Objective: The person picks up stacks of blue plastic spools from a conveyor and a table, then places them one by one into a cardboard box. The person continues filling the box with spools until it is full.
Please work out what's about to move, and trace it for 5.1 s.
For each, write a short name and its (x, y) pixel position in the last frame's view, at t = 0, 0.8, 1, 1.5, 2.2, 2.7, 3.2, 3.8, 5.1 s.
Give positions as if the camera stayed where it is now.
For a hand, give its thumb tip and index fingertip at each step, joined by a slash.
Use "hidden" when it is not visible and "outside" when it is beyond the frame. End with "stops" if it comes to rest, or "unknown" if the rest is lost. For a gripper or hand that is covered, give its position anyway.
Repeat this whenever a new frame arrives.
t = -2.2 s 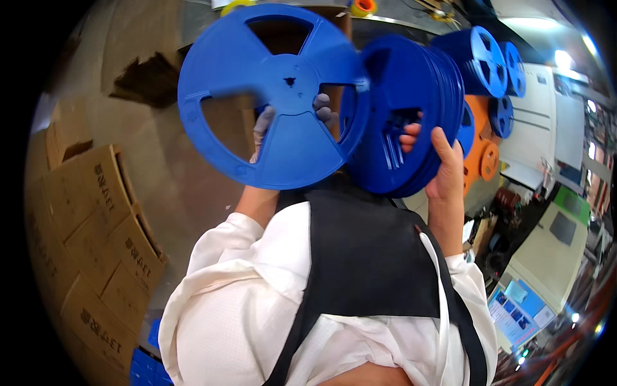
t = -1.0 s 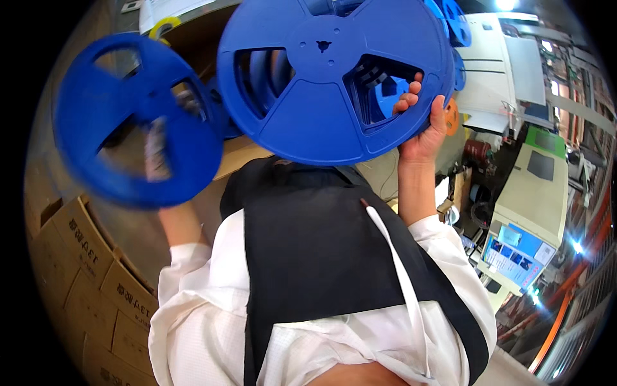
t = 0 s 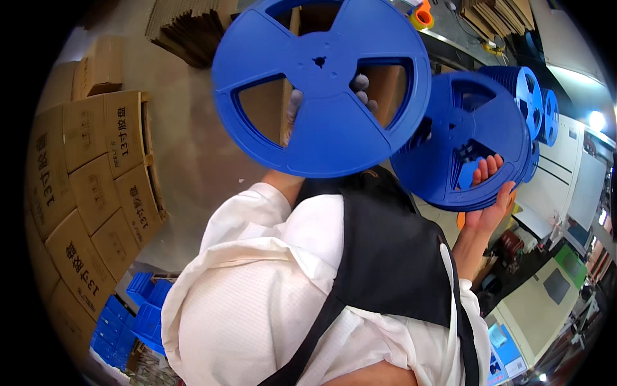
stack of blue plastic spools: (321, 82) (365, 77) (337, 72) (323, 80) (325, 92) (334, 87) stops
bunch of blue plastic spools: (461, 141) (484, 109) (425, 88) (468, 142) (419, 157) (422, 152) (443, 125) (463, 100) (496, 113)
left hand: (300, 91)/(352, 78) (386, 97)/(388, 80) (412, 108)/(412, 87) (293, 96)/(348, 82) (315, 84)/(329, 92) (292, 123)/(295, 132) (317, 87)/(317, 91) (444, 112)/(435, 65) (304, 56)/(324, 53)
right hand: (514, 183)/(499, 159) (497, 180)/(482, 128) (394, 173)/(409, 130) (517, 170)/(502, 151) (455, 175)/(444, 170) (456, 164)/(445, 164) (507, 180)/(487, 155) (524, 166)/(498, 130) (547, 202)/(539, 174)

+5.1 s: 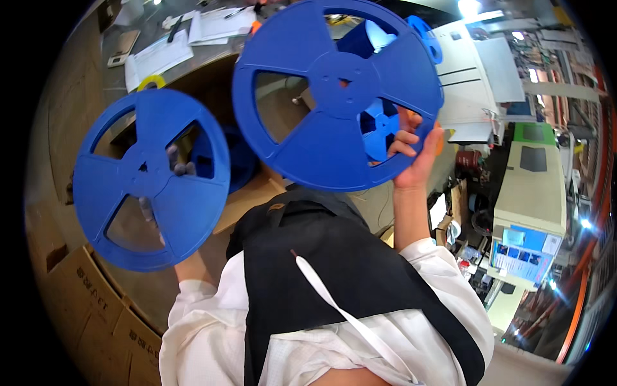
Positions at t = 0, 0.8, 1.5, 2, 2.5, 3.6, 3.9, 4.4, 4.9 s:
stack of blue plastic spools: (236, 159) (236, 159) (236, 159) (228, 155) (221, 152) (232, 167) (244, 160) (249, 160) (230, 154)
bunch of blue plastic spools: (337, 94) (199, 165) (233, 175) (213, 152) hidden hidden hidden hidden hidden
left hand: (162, 168)/(178, 149) (182, 189)/(222, 152) (216, 182)/(228, 180) (204, 168)/(197, 166) (193, 154)/(191, 150) (199, 149)/(201, 159) (209, 153)/(204, 163) (214, 154)/(210, 163) (220, 178)/(212, 179)
right hand: (444, 130)/(418, 112) (311, 143)/(313, 106) (238, 151)/(240, 138) (210, 117)/(215, 116) (242, 141)/(250, 132) (253, 151)/(254, 155) (268, 147)/(267, 147) (227, 118)/(237, 118) (208, 138)/(203, 134)

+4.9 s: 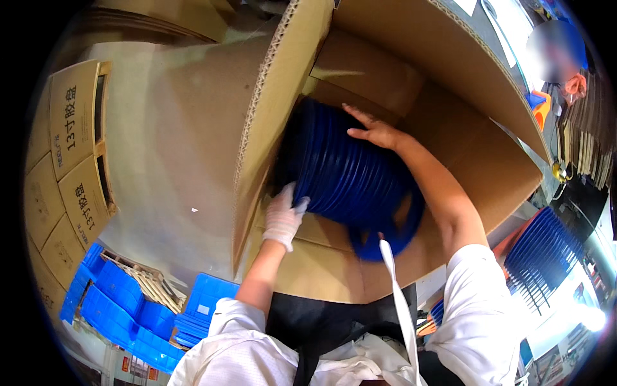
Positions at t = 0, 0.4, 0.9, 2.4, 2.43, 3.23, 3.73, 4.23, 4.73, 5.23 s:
stack of blue plastic spools: (347, 174) (342, 170) (349, 191) stops
bunch of blue plastic spools: (480, 306) (480, 306) (480, 306) (483, 337) (486, 343) outside outside hidden hidden outside
left hand: (307, 199)/(296, 185) (316, 202)/(293, 179) (305, 248)/(298, 223) (317, 317)/(312, 297) (313, 316)/(308, 296) outside outside unknown
right hand: (348, 133)/(344, 109) (399, 173)/(405, 157) (395, 324)/(411, 311) (470, 330)/(476, 329) (472, 338)/(479, 337) outside outside outside outside outside

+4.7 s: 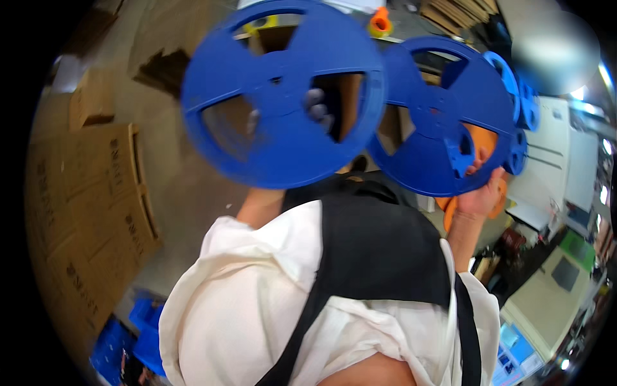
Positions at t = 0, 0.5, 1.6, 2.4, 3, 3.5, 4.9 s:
bunch of blue plastic spools: (284, 94) (450, 115) (283, 97) (271, 109) (278, 96) stops
left hand: (253, 113)/(303, 86) (242, 109)/(260, 84) (268, 113)/(308, 109) (264, 124)/(271, 125) (306, 117)/(301, 106) (297, 118)/(293, 113) (281, 120)/(279, 101)
right hand: (501, 169)/(489, 149) (495, 169)/(487, 148) (419, 137)/(416, 123) (328, 133)/(327, 131) (317, 121)/(319, 109) (311, 125)/(313, 122) (319, 135)/(317, 115)

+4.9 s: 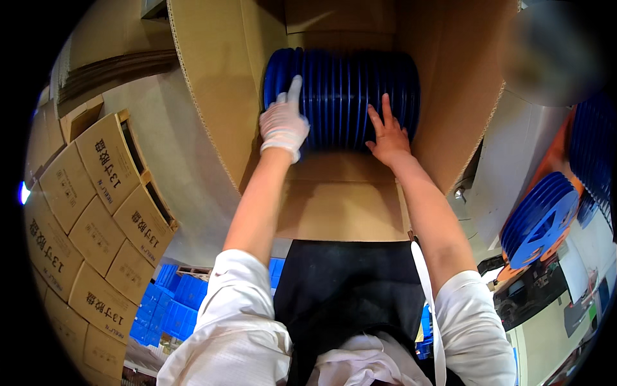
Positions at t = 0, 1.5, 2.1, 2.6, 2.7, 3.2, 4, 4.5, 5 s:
stack of blue plastic spools: (342, 100) (326, 100) stops
bunch of blue plastic spools: (540, 220) (540, 220) (530, 200) (532, 206) (535, 217) (570, 299) outside (507, 370) outside
left hand: (301, 120)/(296, 81) (368, 255)/(358, 232) (391, 258)/(376, 236) (371, 267)/(356, 244) (367, 260)/(349, 239) (363, 236)/(349, 200) unknown
right hand: (371, 143)/(371, 106) (510, 234)/(537, 231) (504, 183)/(518, 170) (509, 200)/(519, 185) (516, 220)/(524, 206) unknown

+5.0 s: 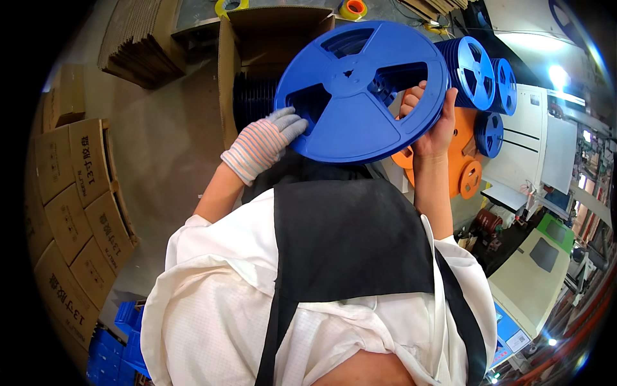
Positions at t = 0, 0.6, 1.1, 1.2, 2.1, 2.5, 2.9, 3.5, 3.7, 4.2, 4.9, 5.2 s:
bunch of blue plastic spools: (362, 92) (415, 129) (403, 133) (407, 132) (403, 133) (397, 123) (388, 111) (389, 134) (401, 130) (402, 132) (397, 112) (387, 112)
few blue plastic spools: hidden (307, 90) (259, 86) (255, 89) (259, 99) (227, 85) (242, 69) (348, 103) (304, 78) (271, 71) (223, 95) (231, 83)
left hand: (287, 141)/(303, 121) (244, 142)/(253, 126) (335, 157)/(324, 121) (332, 161)/(320, 131) (321, 170)/(308, 137) (237, 117)/(237, 96) (262, 123)/(266, 95) (310, 141)/(316, 124) (251, 102)/(258, 94) (194, 116)/(200, 106) (226, 111)/(222, 101) (256, 131)/(249, 107)
right hand: (456, 89)/(425, 86) (458, 129)/(438, 119) (444, 145)/(436, 127) (445, 146)/(437, 127) (442, 144)/(435, 129) (468, 170)/(459, 142) (468, 146)/(456, 120) (459, 106)/(436, 93) (447, 115)/(430, 108) (448, 131)/(433, 125) (471, 163)/(460, 136) (469, 156)/(457, 131)

